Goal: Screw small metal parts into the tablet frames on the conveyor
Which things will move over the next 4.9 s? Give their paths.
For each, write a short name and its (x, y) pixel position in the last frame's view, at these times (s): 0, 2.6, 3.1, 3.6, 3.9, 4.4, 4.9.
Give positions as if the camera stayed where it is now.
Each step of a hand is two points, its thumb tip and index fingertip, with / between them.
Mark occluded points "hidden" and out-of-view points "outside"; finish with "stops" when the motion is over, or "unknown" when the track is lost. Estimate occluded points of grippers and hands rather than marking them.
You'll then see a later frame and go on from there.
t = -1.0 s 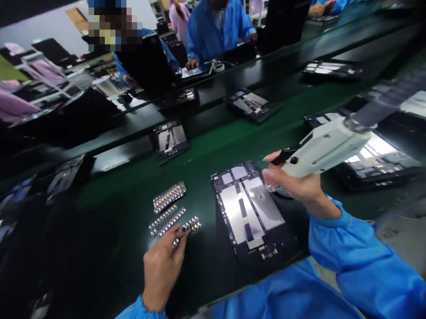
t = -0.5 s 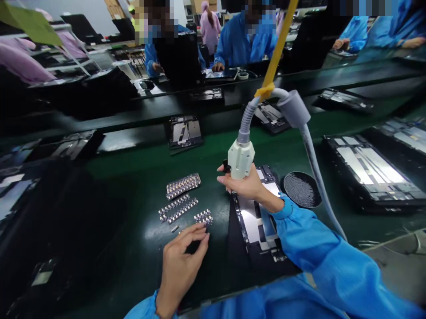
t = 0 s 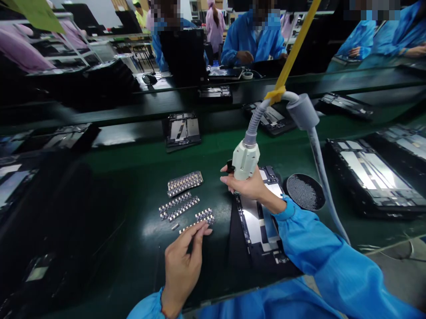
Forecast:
white electric screwdriver: (245, 161) hidden (381, 162) (349, 158) (346, 158) (347, 159) (338, 163)
black tablet frame with silver panels: (183, 130) (166, 127) (255, 208) (261, 211) (263, 213) stops
left hand: (202, 232)/(207, 224) (158, 130)/(161, 127) (255, 242)/(270, 224) (245, 203)/(243, 185) (248, 208)/(246, 200) (237, 214)/(228, 212) (240, 198)/(238, 199)

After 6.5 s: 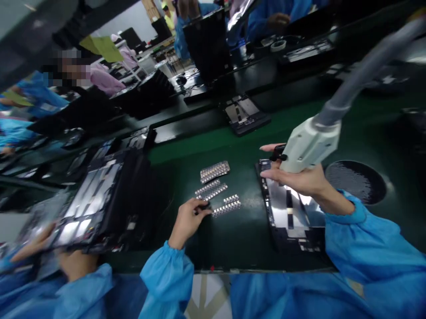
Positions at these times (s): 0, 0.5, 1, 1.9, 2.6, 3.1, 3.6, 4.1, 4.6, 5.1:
white electric screwdriver: (308, 147) outside (414, 134) (270, 150) (268, 158) (317, 162) outside (324, 176) (342, 163) outside
black tablet frame with silver panels: (293, 208) (293, 208) (293, 208) (293, 208) (287, 204) (284, 202) (270, 148) (271, 103) stops
black tablet frame with silver panels: (245, 113) (245, 113) (245, 113) (245, 113) (245, 113) (245, 113) (245, 113) (208, 114) (232, 148) (266, 195)
strip of small metal parts: (225, 206) (233, 203) (223, 206) stops
left hand: (207, 209)/(206, 207) (245, 210)/(248, 198) (289, 223)/(296, 220) (242, 207)/(251, 206) (300, 252)/(304, 237) (291, 253)/(288, 226) (256, 184)/(267, 167) (217, 136)/(220, 128) unknown
right hand: (262, 175)/(262, 154) (374, 144)/(380, 137) (356, 143)/(359, 140) (243, 166)/(246, 163) (241, 173)/(244, 170) unknown

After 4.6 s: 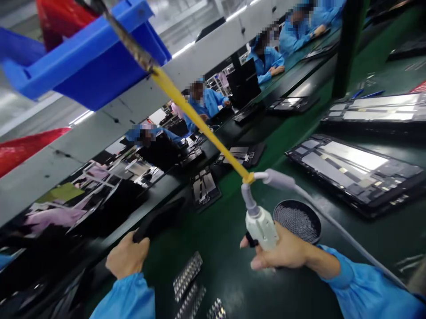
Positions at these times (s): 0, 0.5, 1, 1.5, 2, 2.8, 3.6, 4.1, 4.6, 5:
white electric screwdriver: (262, 229) (317, 185) (297, 191) (304, 192) (237, 229) (211, 240) (274, 205) (286, 197) (278, 200) (232, 219)
black tablet frame with silver panels: (197, 234) (245, 278) (259, 265) (263, 270) stops
strip of small metal parts: (216, 310) (216, 310) (216, 310) (217, 318) hidden hidden (214, 317) (221, 312) (216, 318) outside
right hand: (251, 274)/(243, 247) (283, 208)/(288, 200) (275, 209)/(277, 201) (274, 210)/(275, 199) (209, 273)/(209, 253) (195, 277)/(200, 259) (246, 238)/(252, 222) (263, 217)/(265, 208) (261, 219)/(263, 210) (217, 252)/(218, 240)

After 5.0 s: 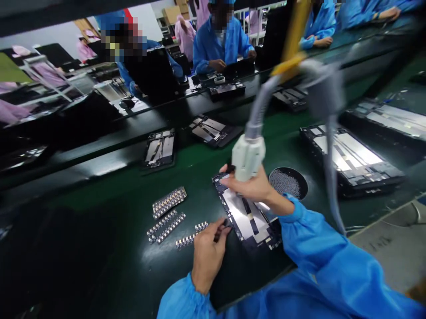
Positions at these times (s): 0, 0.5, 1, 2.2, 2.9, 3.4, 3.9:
white electric screwdriver: (248, 158) (224, 161) (219, 166) hidden hidden hidden (291, 204)
black tablet frame with silver panels: (248, 213) (248, 213) (248, 213) (232, 215) (65, 165) (51, 174) (51, 174)
black tablet frame with silver panels: (213, 131) (213, 131) (213, 131) (213, 131) (213, 131) (190, 142) (176, 140)
left hand: (228, 226)/(231, 222) (217, 243)/(221, 238) (214, 247)/(226, 241) (241, 259)/(241, 237) (64, 165)/(70, 165) (203, 162)/(198, 148) (172, 147)/(172, 142)
right hand: (223, 180)/(225, 173) (200, 183)/(204, 178) (197, 186)/(201, 183) unknown

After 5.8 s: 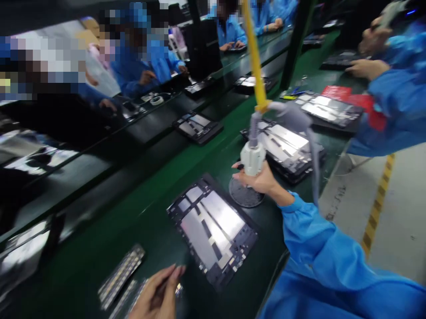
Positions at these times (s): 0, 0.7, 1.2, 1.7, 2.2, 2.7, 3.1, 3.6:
white electric screwdriver: (252, 160) (180, 196) (157, 207) (161, 222) (275, 156) (248, 167) (245, 168) (158, 208)
black tablet frame with silver panels: (212, 229) (212, 229) (212, 229) (212, 229) (212, 229) (219, 231) (222, 235) (216, 231)
strip of small metal parts: (174, 292) (165, 300) stops
left hand: (177, 272)/(177, 262) (188, 228)/(186, 230) (189, 229)/(186, 226) (185, 226)/(186, 224) (183, 227)/(176, 229) (245, 273)/(240, 251) (245, 274)/(236, 256) (218, 261)/(204, 247)
right hand: (237, 174)/(238, 168) (146, 243)/(150, 227) (139, 244)/(144, 229) (143, 251)/(150, 244) (237, 185)/(241, 175) (228, 186)/(229, 179) (229, 188)/(230, 180) (137, 249)/(144, 235)

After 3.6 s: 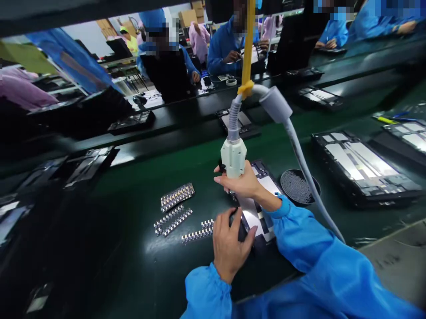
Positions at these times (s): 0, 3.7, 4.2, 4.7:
white electric screwdriver: (233, 159) hidden hidden (328, 239)
black tablet frame with silver panels: (256, 204) (139, 155) stops
black tablet frame with silver panels: (359, 165) hidden (297, 147) (251, 211)

